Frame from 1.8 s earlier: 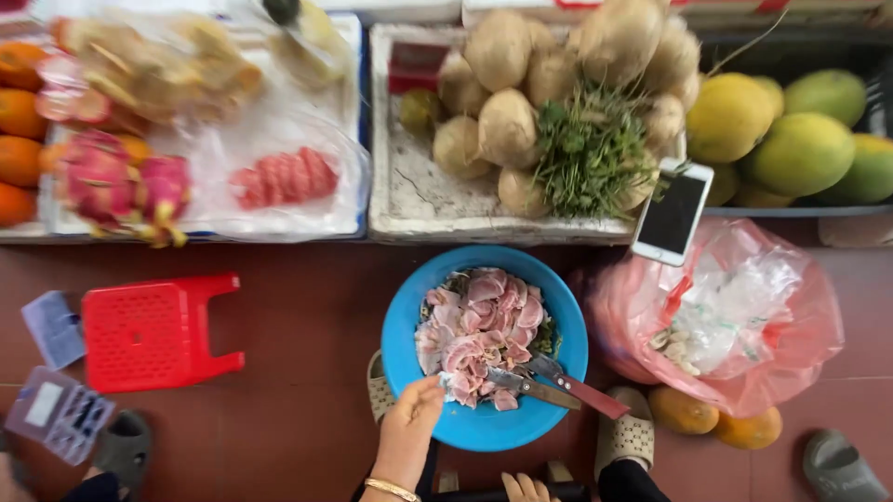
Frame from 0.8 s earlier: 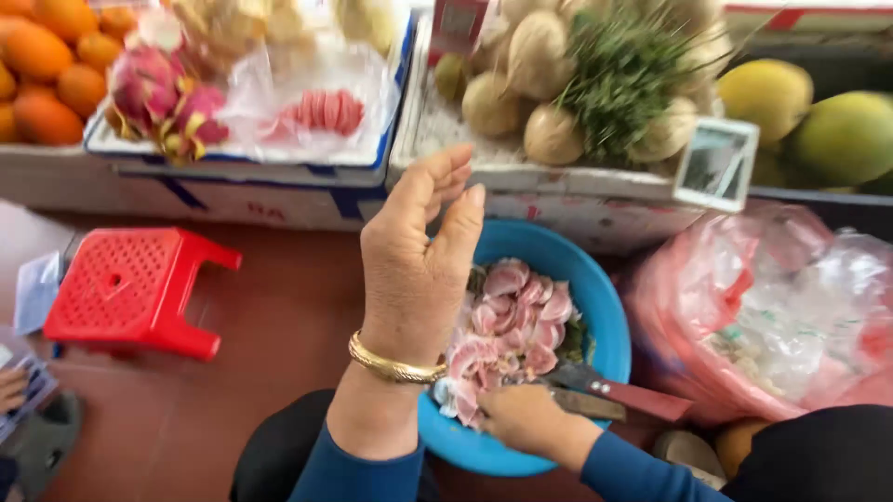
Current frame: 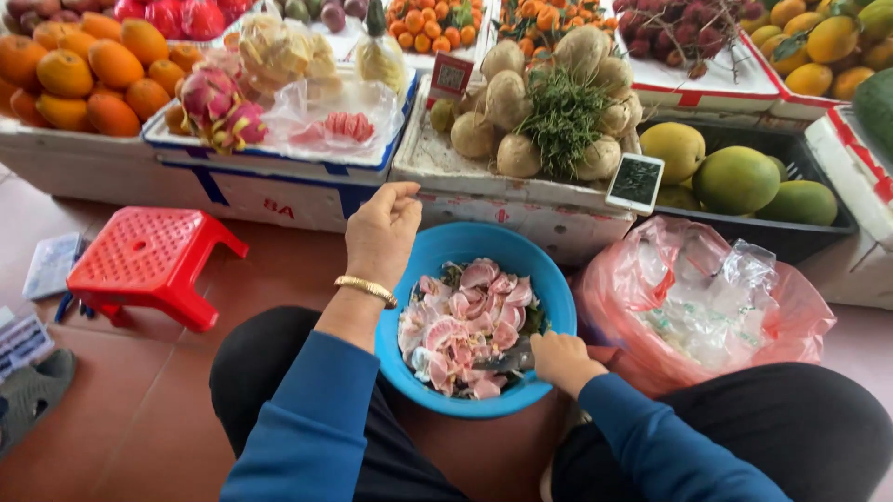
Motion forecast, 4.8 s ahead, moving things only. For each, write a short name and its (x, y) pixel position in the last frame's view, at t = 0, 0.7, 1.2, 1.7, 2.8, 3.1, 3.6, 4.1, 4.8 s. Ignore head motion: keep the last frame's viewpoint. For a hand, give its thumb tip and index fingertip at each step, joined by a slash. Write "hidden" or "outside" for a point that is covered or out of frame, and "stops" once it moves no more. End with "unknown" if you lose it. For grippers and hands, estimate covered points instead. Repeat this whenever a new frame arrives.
knife with brown wooden handle: (522, 360) (534, 333) (512, 317) (506, 278) (538, 285) (536, 290) (532, 296) (529, 302) (527, 281)
pink pomelo segment: hidden hidden hidden (442, 255) (506, 245) (510, 252) (492, 261) (490, 261) (501, 292)
left hand: (417, 207)/(419, 194) (433, 307)/(431, 314) (443, 315)/(431, 314) (433, 226)/(440, 234) (484, 225)/(488, 247) (493, 231)/(494, 253) (480, 240)/(497, 248) (480, 239)/(493, 257) (503, 264)/(500, 277)
right hand: (540, 356)/(543, 356) (557, 366)/(556, 351) (521, 326)/(512, 317) (514, 300)/(497, 302) (534, 308)/(516, 277) (532, 316)/(520, 288) (531, 323)/(528, 279) (527, 326)/(537, 276) (528, 309)/(520, 277)

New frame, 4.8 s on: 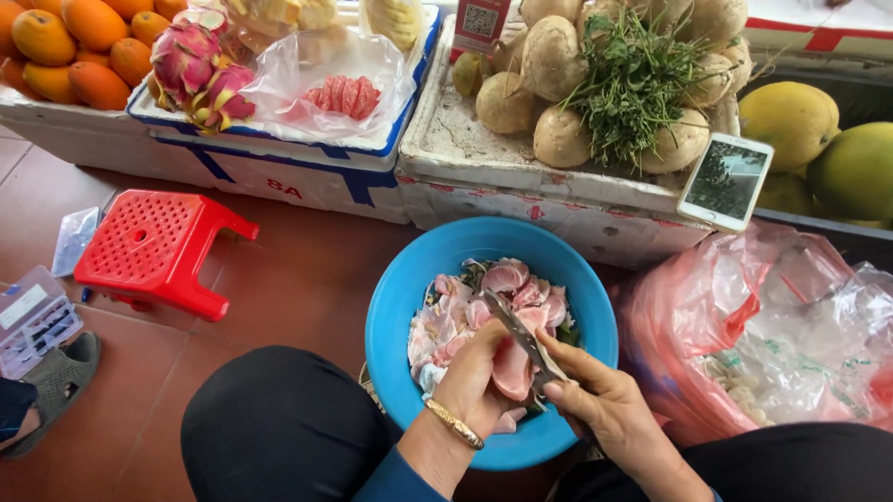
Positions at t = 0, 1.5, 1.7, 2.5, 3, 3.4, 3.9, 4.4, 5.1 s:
knife with brown wooden handle: (546, 365) hidden (560, 428) (536, 444) stops
pink pomelo segment: (512, 363) (506, 339) (477, 351) (507, 366) (519, 362) (522, 357) (515, 361) (488, 349) (489, 357)
left hand: (519, 321)/(513, 342) (529, 333)/(530, 316) (487, 354)/(477, 312) (497, 336)/(508, 341) (525, 344)/(525, 331) (533, 352)/(538, 347) (528, 357)/(531, 353) (480, 331)/(486, 314) (471, 327)/(482, 327)
right hand: (545, 392)/(541, 336) (611, 328)/(603, 338) (535, 379)/(543, 402) (520, 368)/(518, 360) (536, 373)/(530, 371) (536, 358)/(539, 373) (538, 364)/(542, 372) (510, 366)/(506, 387) (502, 391)/(517, 401)

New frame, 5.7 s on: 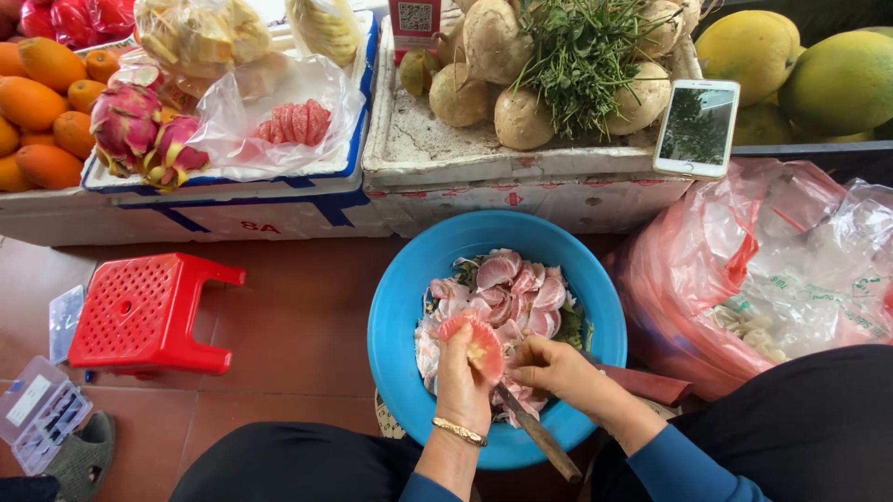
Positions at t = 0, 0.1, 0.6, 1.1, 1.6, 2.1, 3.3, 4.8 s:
pink pomelo segment: (476, 346) (473, 341) (504, 346) (504, 346) (512, 355) (521, 350) (486, 347) (496, 347)
left hand: (464, 328)/(475, 324) (464, 325)/(464, 309) (494, 338)/(482, 327) (493, 339)/(487, 321) (500, 338)/(510, 326) (523, 348)/(516, 329) (485, 333)/(487, 327) (475, 329)/(504, 322)
right hand: (508, 373)/(533, 381) (506, 384)/(498, 352) (538, 336)/(537, 320) (528, 337)/(526, 333) (530, 342)/(525, 342) (537, 348)/(535, 350) (495, 378)/(512, 379) (504, 358)/(513, 351)

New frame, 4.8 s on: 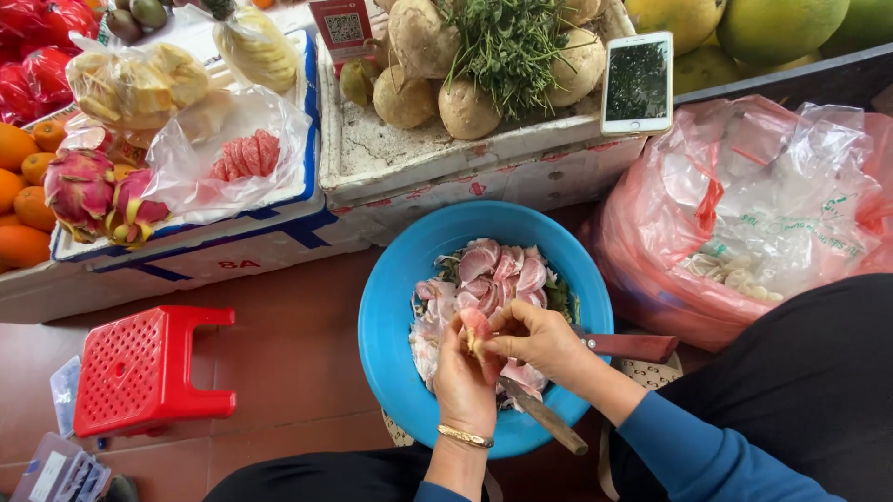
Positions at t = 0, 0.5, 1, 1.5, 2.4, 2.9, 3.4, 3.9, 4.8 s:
left hand: (453, 323)/(480, 311) (468, 326)/(462, 314) (469, 328)/(467, 313) (469, 329)/(462, 312) (467, 330)/(462, 310) (468, 329)/(462, 309) (469, 335)/(455, 316) (478, 334)/(460, 315) (471, 332)/(464, 311)
right hand: (487, 347)/(495, 338) (500, 342)/(507, 329) (493, 336)/(499, 340) (485, 344)/(492, 345) (491, 345)/(496, 349) (488, 354)/(485, 348) (504, 349)/(498, 347) (508, 344)/(502, 344) (496, 354)/(499, 358)

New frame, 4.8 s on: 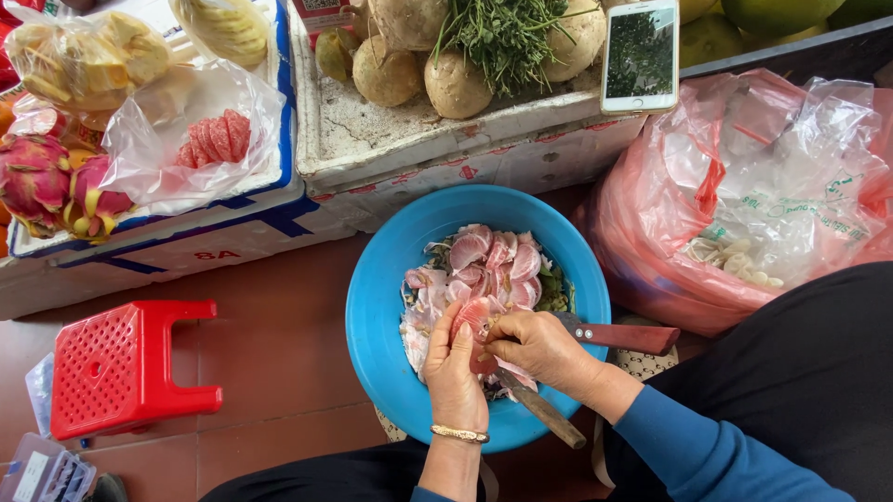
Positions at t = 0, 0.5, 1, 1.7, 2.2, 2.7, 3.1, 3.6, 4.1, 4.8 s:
knife with brown wooden handle: (532, 400) (532, 400) (532, 400) (532, 400) (532, 400) (532, 400) (522, 402) (539, 383) (516, 444) (511, 444)
pink pomelo segment: (474, 328) (479, 321) (471, 329) (474, 333) (478, 331) (461, 347) (448, 347) (435, 339) (439, 336) (444, 343)
left hand: (464, 325)/(457, 303) (473, 325)/(459, 302) (462, 325)/(446, 307) (460, 325)/(443, 307) (458, 320)/(459, 296) (420, 316)/(435, 296) (412, 315)/(437, 301) (397, 305)/(422, 310) (383, 308)/(443, 325) (389, 324)/(424, 323)
right hand: (490, 346)/(493, 350) (493, 349)/(504, 348) (496, 349)/(492, 340) (507, 320)/(508, 315) (491, 330)/(479, 324) (496, 354)/(496, 338) (528, 397)/(503, 356) (541, 364)/(532, 320) (546, 430)/(524, 363) (529, 427)/(518, 353)

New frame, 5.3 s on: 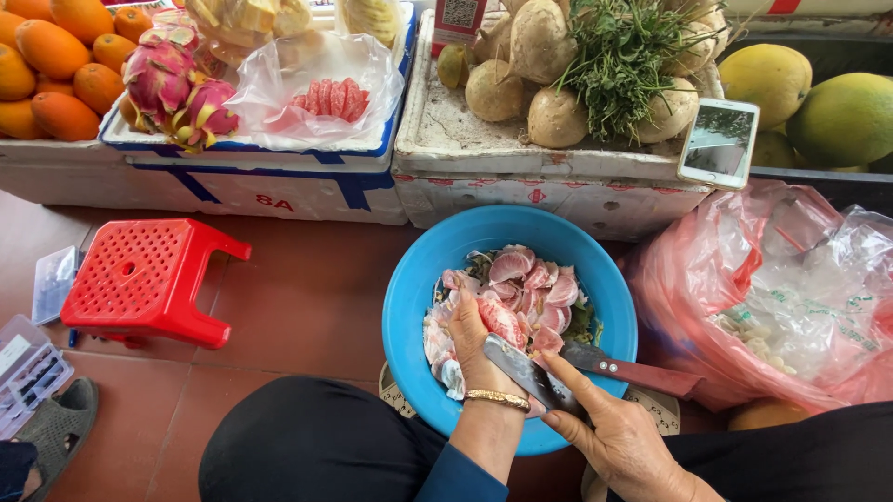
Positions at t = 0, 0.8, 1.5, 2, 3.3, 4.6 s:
knife with brown wooden handle: (561, 400) (635, 354) (580, 366) (579, 398) (573, 395) (561, 370)
pink pomelo segment: (501, 322) (520, 334) (531, 340) (527, 322) (520, 322) (519, 314)
left hand: (459, 289)/(478, 295) (488, 290)/(498, 306) (500, 294)/(505, 300) (493, 283)/(504, 300) (488, 287)/(495, 285) (498, 294)/(504, 297)
right hand: (548, 417)/(549, 351) (620, 341)/(605, 295) (561, 395)/(562, 328) (571, 425)/(565, 348) (562, 412)/(557, 347) (545, 392)/(547, 325)

